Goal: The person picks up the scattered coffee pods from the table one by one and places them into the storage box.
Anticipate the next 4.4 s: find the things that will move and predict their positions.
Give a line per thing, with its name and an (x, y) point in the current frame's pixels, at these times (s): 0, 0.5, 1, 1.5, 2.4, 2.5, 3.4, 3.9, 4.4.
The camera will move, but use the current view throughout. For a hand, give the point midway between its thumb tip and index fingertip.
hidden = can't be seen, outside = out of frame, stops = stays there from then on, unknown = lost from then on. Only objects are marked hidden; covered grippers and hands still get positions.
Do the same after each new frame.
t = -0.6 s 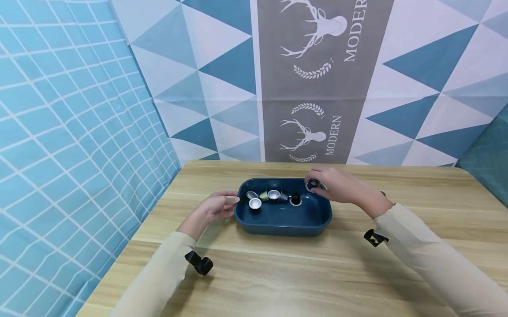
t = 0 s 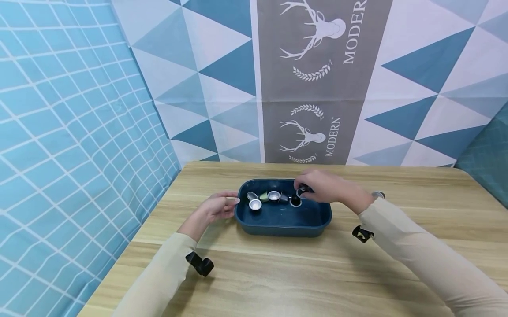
dark coffee pod with silver rim: (302, 189) (296, 191) (289, 190) (278, 191) (268, 206) stops
right hand: (296, 196) (289, 198) (283, 196) (273, 198) (261, 206) (261, 206) (265, 202) (277, 198) (297, 194)

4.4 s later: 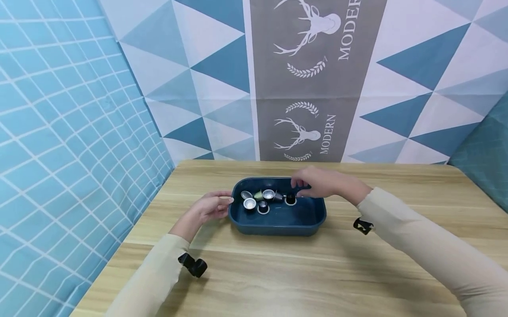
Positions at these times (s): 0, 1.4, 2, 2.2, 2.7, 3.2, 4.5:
right hand: (292, 193) (335, 190) (357, 189) (361, 190) (361, 191) (363, 195) (365, 195)

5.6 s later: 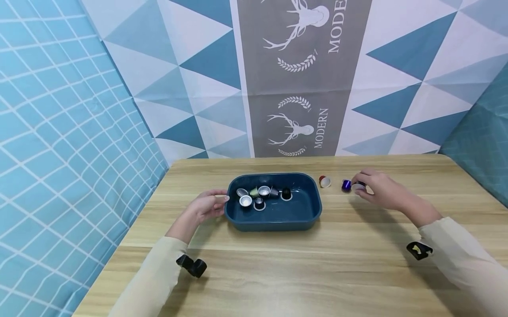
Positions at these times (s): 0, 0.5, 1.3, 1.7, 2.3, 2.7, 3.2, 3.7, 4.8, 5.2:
gray coffee pod with foil lid: (358, 188) (351, 187) (334, 185) (327, 185) (312, 186) (303, 185) (293, 187) (281, 189) (268, 199) (265, 201)
right hand: (351, 189) (343, 190) (327, 188) (319, 188) (305, 188) (296, 188) (285, 192) (275, 193) (263, 202) (260, 201)

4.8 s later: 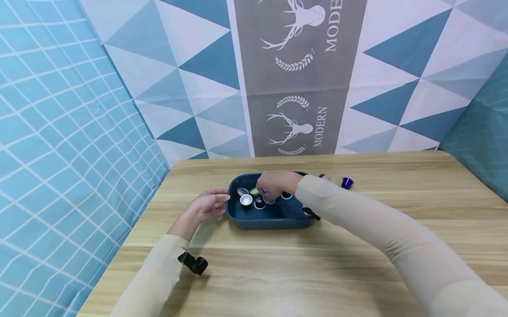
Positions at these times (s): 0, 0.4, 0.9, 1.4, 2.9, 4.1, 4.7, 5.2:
right hand: (263, 200) (260, 200) (258, 200) (267, 192) (323, 178) (340, 185) stops

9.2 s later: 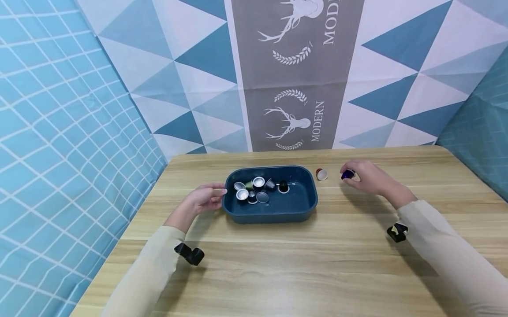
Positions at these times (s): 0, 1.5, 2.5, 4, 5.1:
shiny blue coffee pod: (348, 174) (335, 172) (314, 164) (275, 166) (267, 187)
right hand: (341, 177) (328, 176) (305, 170) (268, 173) (264, 193)

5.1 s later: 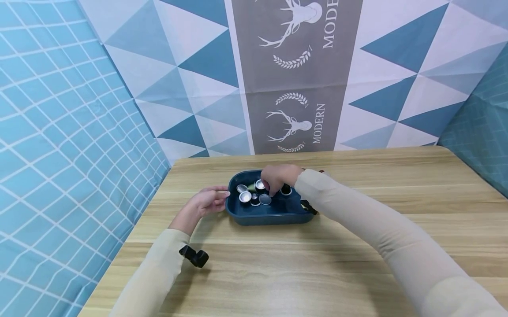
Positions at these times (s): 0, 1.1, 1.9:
right hand: (266, 195) (277, 185) (290, 179)

